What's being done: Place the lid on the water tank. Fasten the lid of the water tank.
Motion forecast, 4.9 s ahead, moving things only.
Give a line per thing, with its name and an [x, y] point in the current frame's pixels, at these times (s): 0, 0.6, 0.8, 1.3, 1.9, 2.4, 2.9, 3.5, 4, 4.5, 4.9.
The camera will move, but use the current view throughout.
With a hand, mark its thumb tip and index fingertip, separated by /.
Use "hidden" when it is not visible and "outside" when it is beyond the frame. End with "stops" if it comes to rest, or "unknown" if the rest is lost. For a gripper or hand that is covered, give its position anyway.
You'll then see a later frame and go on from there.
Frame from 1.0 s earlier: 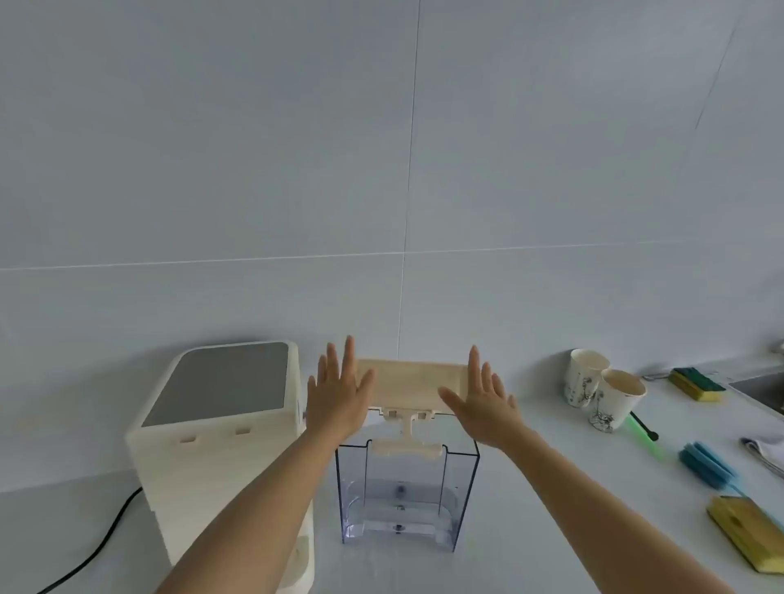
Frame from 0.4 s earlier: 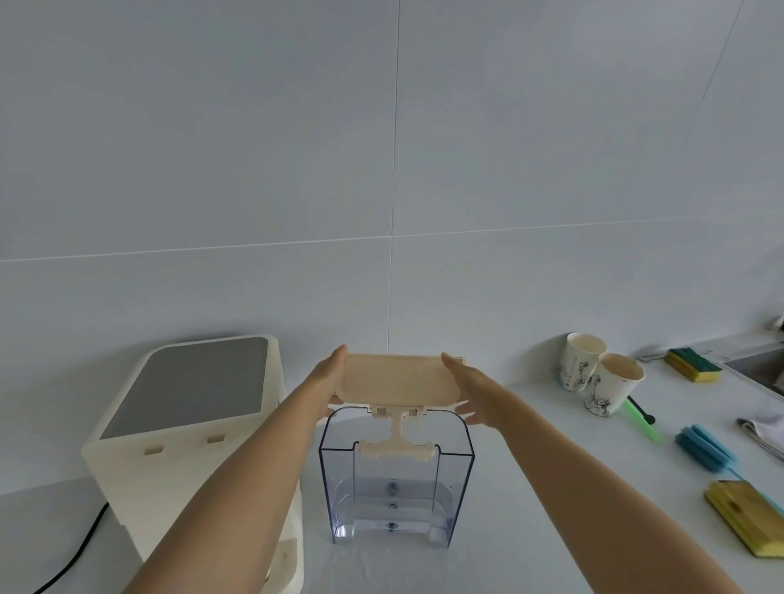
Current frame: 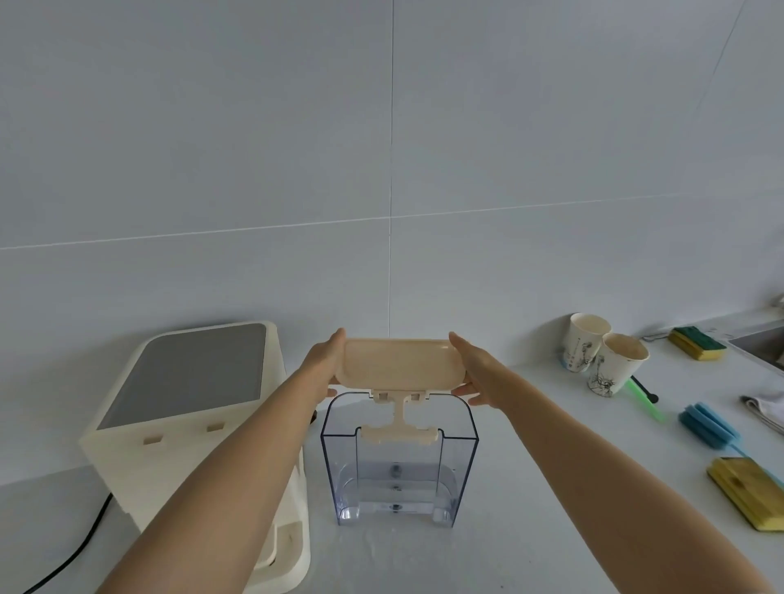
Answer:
clear plastic water tank: [398, 468] [398, 468] [398, 468] [398, 468] [398, 468] [401, 472] [400, 486] [396, 508] [399, 517] [400, 517] [392, 489]
cream water tank lid: [399, 365] [398, 387] [400, 400] [399, 412] [402, 411] [397, 413] [398, 421] [397, 432] [401, 425] [401, 424] [398, 416]
left hand: [343, 332]/[352, 352] [336, 372]/[334, 375] [336, 398]/[339, 397] [334, 424]/[347, 427] [351, 414]/[342, 437] [358, 413]/[333, 435] [364, 384]/[360, 410] [392, 382]/[394, 390] [439, 464]/[360, 409] [437, 465]/[378, 421] [404, 466]/[367, 439]
right hand: [448, 334]/[447, 359] [454, 377]/[454, 376] [453, 401]/[462, 384] [453, 425]/[451, 396] [439, 389]/[451, 390] [438, 404]/[445, 415] [418, 440]/[440, 447] [411, 411]/[434, 400] [371, 398]/[370, 372] [372, 401]/[367, 377] [394, 392]/[401, 369]

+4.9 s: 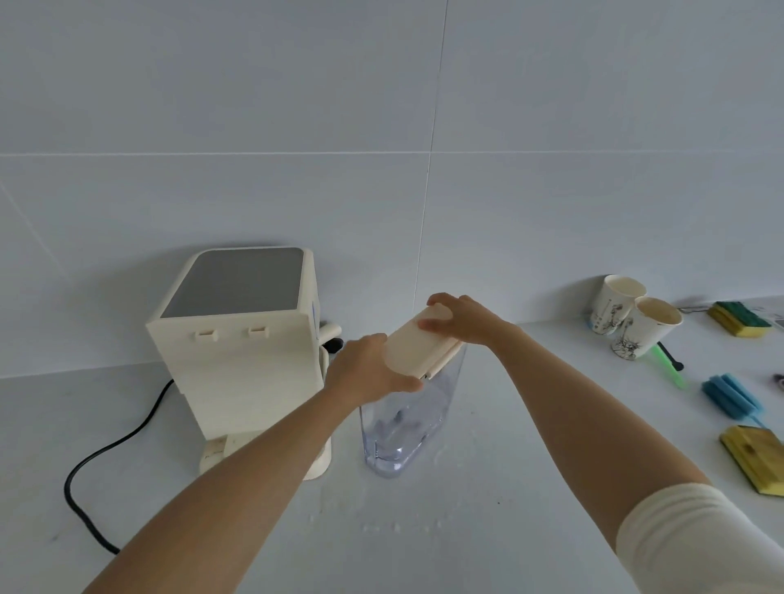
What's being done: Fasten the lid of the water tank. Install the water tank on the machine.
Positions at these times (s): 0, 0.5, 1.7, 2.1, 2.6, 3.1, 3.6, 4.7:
clear plastic water tank: [408, 407] [422, 399] [423, 404] [425, 408] [369, 394] [249, 356] [224, 360] [238, 404]
cream water tank lid: [420, 342] [428, 345] [430, 344] [435, 348] [371, 309] [239, 258] [224, 274] [239, 330]
left hand: [422, 381]/[389, 356] [395, 371]/[372, 348] [410, 408]/[384, 364] [412, 416]/[383, 365] [340, 404]/[319, 361] [202, 374]/[200, 346] [187, 376]/[178, 337] [202, 420]/[195, 375]
right hand: [418, 320]/[426, 303] [452, 342]/[467, 325] [448, 418]/[476, 378] [453, 427]/[473, 383] [410, 411]/[424, 363] [292, 366]/[316, 316] [263, 373]/[284, 322] [271, 415]/[298, 356]

